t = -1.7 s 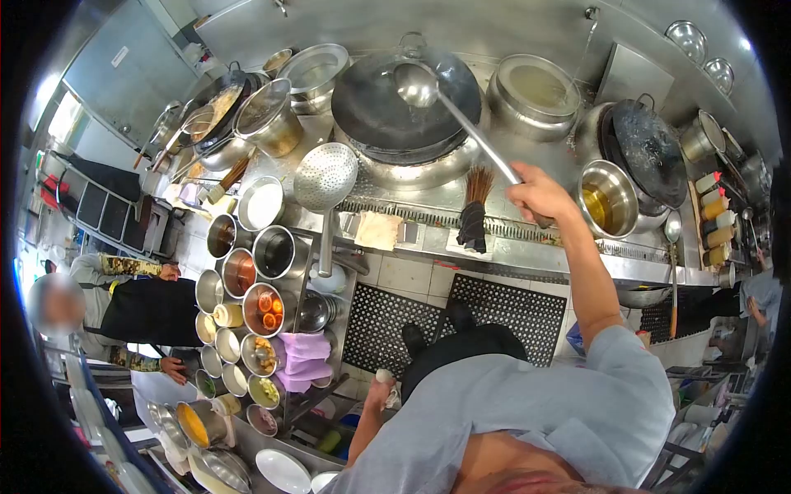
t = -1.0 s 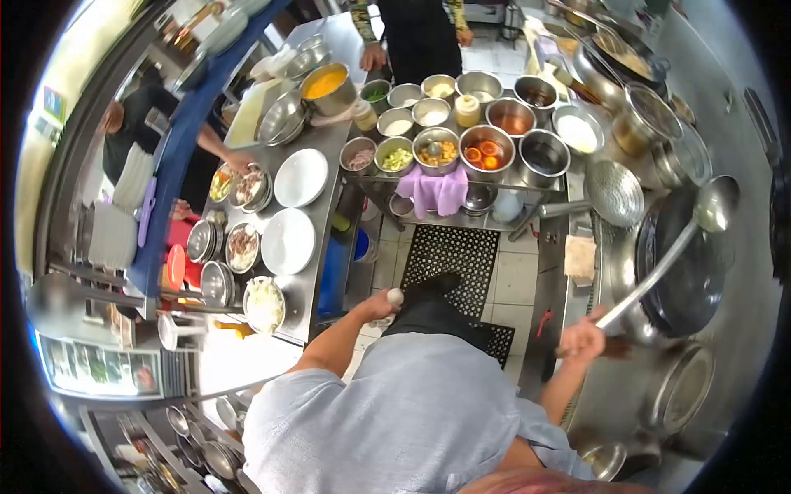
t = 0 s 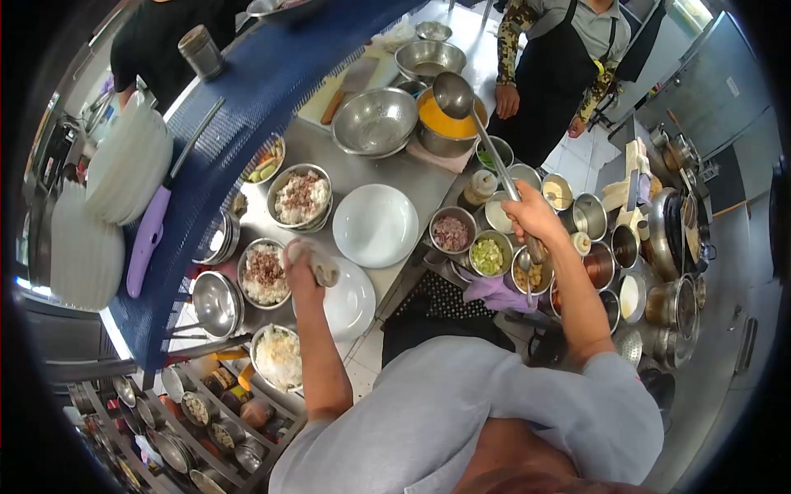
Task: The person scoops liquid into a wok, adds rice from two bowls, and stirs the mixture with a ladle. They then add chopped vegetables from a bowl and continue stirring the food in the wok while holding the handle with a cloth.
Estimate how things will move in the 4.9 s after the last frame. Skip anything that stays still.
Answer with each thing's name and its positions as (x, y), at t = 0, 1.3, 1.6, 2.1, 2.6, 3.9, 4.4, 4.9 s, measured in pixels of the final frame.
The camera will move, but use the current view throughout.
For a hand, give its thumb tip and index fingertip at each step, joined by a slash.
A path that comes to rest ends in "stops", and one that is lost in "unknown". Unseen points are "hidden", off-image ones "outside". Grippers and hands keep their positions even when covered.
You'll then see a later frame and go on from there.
long steel ladle: (486, 142) (529, 133) (526, 136) (555, 133) (649, 341) (635, 452) (615, 446) (616, 448)
off-white cloth: (321, 266) (341, 235) (361, 200) (413, 137) (532, 236) (638, 373) (626, 361) (626, 372)
steel bowl of rice and meat: (300, 196) (337, 176) (369, 145) (435, 104) (548, 211) (646, 387) (632, 377) (632, 389)
left hand: (306, 249)/(301, 239) (323, 212)/(317, 207) (347, 173)/(342, 168) (414, 109)/(412, 106) (540, 213)/(541, 208) (652, 372)/(650, 370) (640, 363)/(637, 360) (640, 377)/(637, 372)
right hand: (507, 204)/(505, 192) (555, 159)/(539, 158) (545, 152)/(531, 153) (575, 159)/(559, 158) (636, 376)/(629, 366) (622, 456)/(620, 455) (592, 440)/(594, 444) (595, 442)/(597, 445)

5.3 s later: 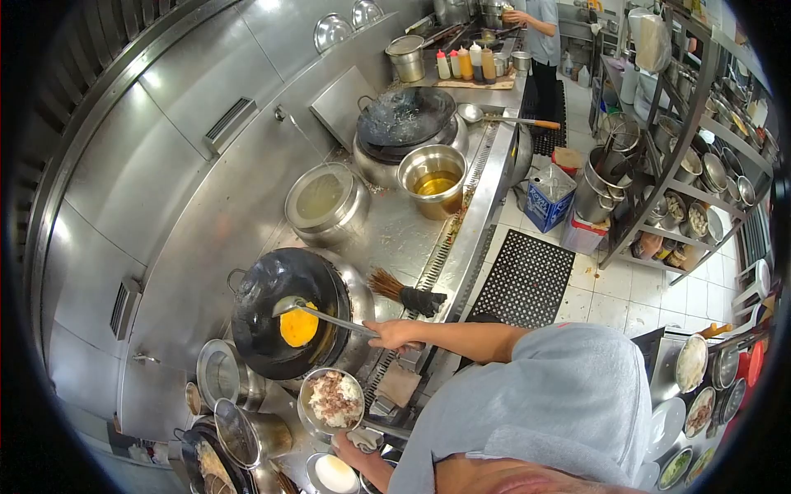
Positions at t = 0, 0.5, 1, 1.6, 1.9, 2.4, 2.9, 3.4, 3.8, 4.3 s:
long steel ladle: (336, 321) (349, 329) (353, 330) (315, 344) (323, 343) (307, 338) (300, 324) (312, 322) (319, 320) (316, 335)
off-white cloth: (365, 440) (364, 435) (365, 435) (373, 450) (377, 453) stops
steel bowl of rice and meat: (332, 400) (334, 394) (336, 395) (338, 419) (339, 421) (341, 421) (342, 422) (340, 422) (343, 417) (342, 416)
left hand: (341, 432)/(340, 430) (342, 428)/(342, 423) (342, 427)/(340, 422) (351, 447)/(349, 445) (351, 449)/(349, 448) (356, 448)/(354, 446) (358, 449)/(354, 447) (355, 450)/(352, 448) stops
right hand: (377, 346)/(368, 323) (400, 350)/(388, 327) (414, 356)/(401, 340) (359, 347)/(352, 343) (357, 363)/(345, 350) (347, 338)/(337, 337) (339, 339)/(331, 333) (351, 349)/(337, 328) (366, 346)/(354, 325) (357, 335)/(348, 335)

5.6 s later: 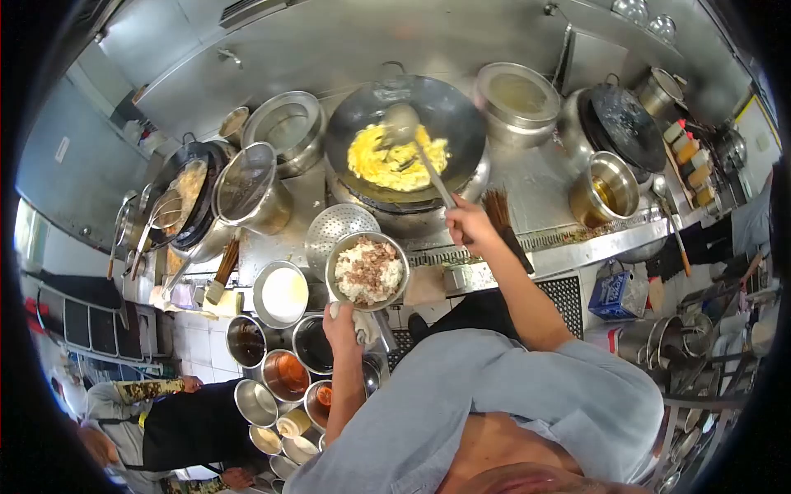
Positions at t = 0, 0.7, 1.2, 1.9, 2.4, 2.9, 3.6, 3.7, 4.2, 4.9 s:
long steel ladle: (430, 169) (435, 184) (464, 190) (461, 194) (458, 201) (426, 222) (463, 181) (475, 177) (505, 132) (460, 174)
off-white cloth: (362, 327) (363, 330) (349, 316) (352, 310) (357, 312) (369, 315) (336, 199) (345, 166) (393, 316) (458, 471)
steel bowl of rice and meat: (367, 270) (360, 271) (358, 261) (363, 251) (368, 252) (379, 250) (351, 142) (361, 118) (380, 102) (406, 479)
left hand: (350, 306)/(348, 301) (347, 309)/(344, 304) (342, 295)/(343, 291) (347, 301)/(341, 287) (356, 304)/(349, 288) (357, 295)/(355, 281) (325, 170)/(319, 166) (339, 142)/(327, 134) (362, 119)/(357, 110) (434, 480)/(429, 478)
right hand: (450, 215)/(445, 200) (463, 229)/(456, 209) (489, 258)/(492, 225) (486, 266)/(489, 233) (487, 269)/(491, 236) (471, 309)/(481, 304) (502, 243)/(494, 228) (511, 252)/(505, 240) (574, 204)/(569, 208) (509, 388)/(487, 401)

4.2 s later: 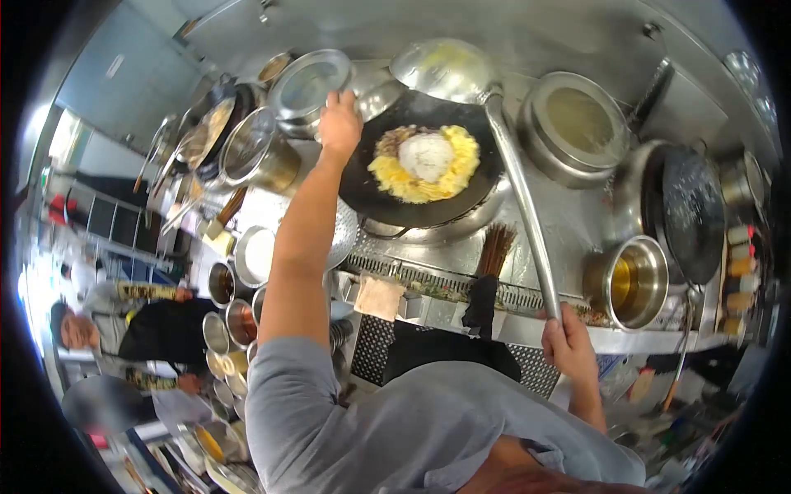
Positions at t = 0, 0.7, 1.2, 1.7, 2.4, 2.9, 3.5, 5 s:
long steel ladle: (517, 179) (452, 212) stops
off-white cloth: (309, 330) (331, 463) outside outside outside outside (299, 460) (340, 126)
steel bowl of rice and meat: (374, 99) (290, 446) outside outside stops
steel bowl of rice and meat: outside outside outside outside outside outside (361, 365) (472, 52)
steel bowl of white rice: outside outside outside outside outside outside (256, 417) (343, 60)
left hand: (355, 114)/(351, 103) (310, 459)/(310, 455) outside outside outside outside (273, 446)/(276, 436) (322, 93)/(308, 75)
right hand: (545, 318)/(541, 315) (376, 439)/(360, 434) outside/(332, 492) outside outside outside (391, 382)/(378, 363) (497, 95)/(526, 49)

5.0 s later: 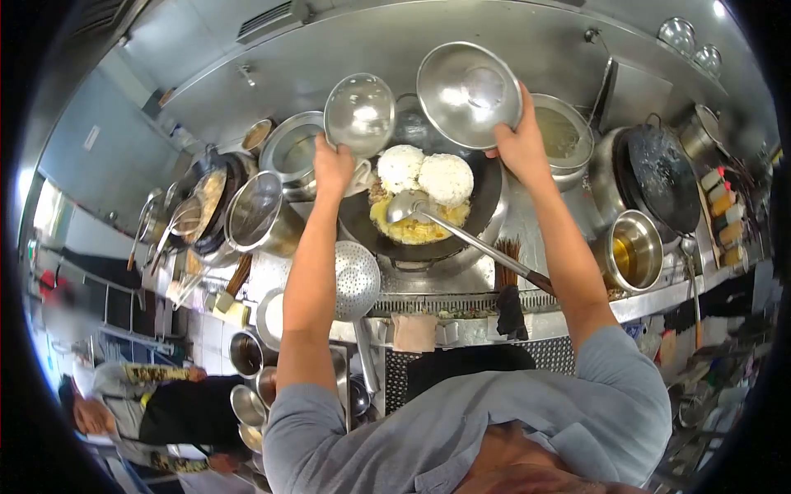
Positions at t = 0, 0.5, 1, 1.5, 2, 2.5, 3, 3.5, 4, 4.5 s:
off-white cloth: (358, 177) (396, 366) outside outside outside outside outside outside outside outside
steel bowl of rice and meat: (470, 95) (356, 297) outside outside outside stops
steel bowl of white rice: (360, 115) (381, 356) outside outside hidden hidden hidden hidden hidden hidden
left hand: (338, 148)/(321, 132) (373, 346)/(364, 331) outside outside outside outside outside outside outside outside
right hand: (502, 127)/(514, 87) (482, 333)/(467, 316) (474, 493)/outside outside outside outside outside outside outside (432, 464)/(438, 455)

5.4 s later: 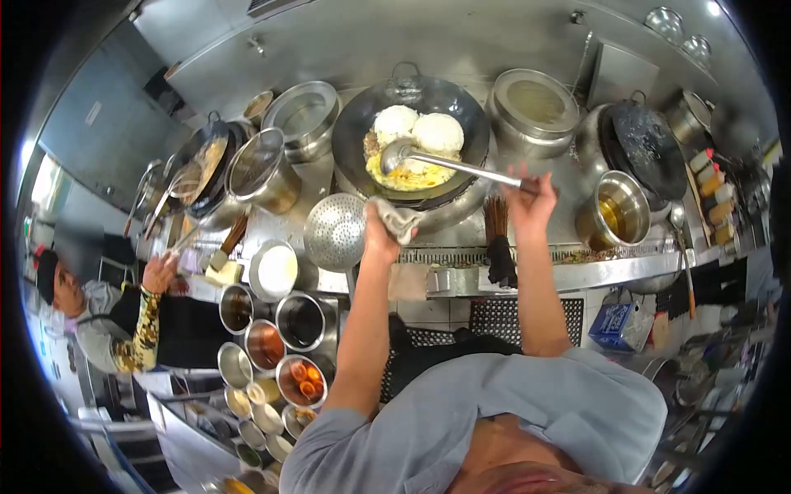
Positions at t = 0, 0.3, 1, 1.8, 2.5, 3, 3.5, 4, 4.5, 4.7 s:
long steel ladle: (455, 165) (470, 67) (379, 71) (417, 115) (405, 88) (433, 61) (425, 145) (431, 190) stops
black wok: (410, 138) (408, 139) (401, 138) (402, 157) (401, 159) (406, 144) (406, 140) stops
off-white cloth: (398, 220) (401, 211) (402, 211) (401, 238) (397, 227) (394, 210) (391, 209) (373, 315) (371, 319) (369, 321)
left hand: (374, 205)/(398, 205) (398, 196)/(401, 198) (397, 192)/(394, 193) (392, 210)/(407, 209) (387, 208)/(394, 207) (388, 197)/(391, 197) (386, 196)/(392, 201) (359, 300)/(383, 299) (364, 308)/(380, 306) (362, 309)/(378, 308)
right hand: (550, 171)/(537, 173) (595, 4)/(585, 15) (375, 3)/(374, 4) (451, 43)/(451, 41) outside outside (430, 134)/(427, 133) (469, 316)/(473, 311) (473, 314)/(474, 310) (476, 313)/(475, 307)

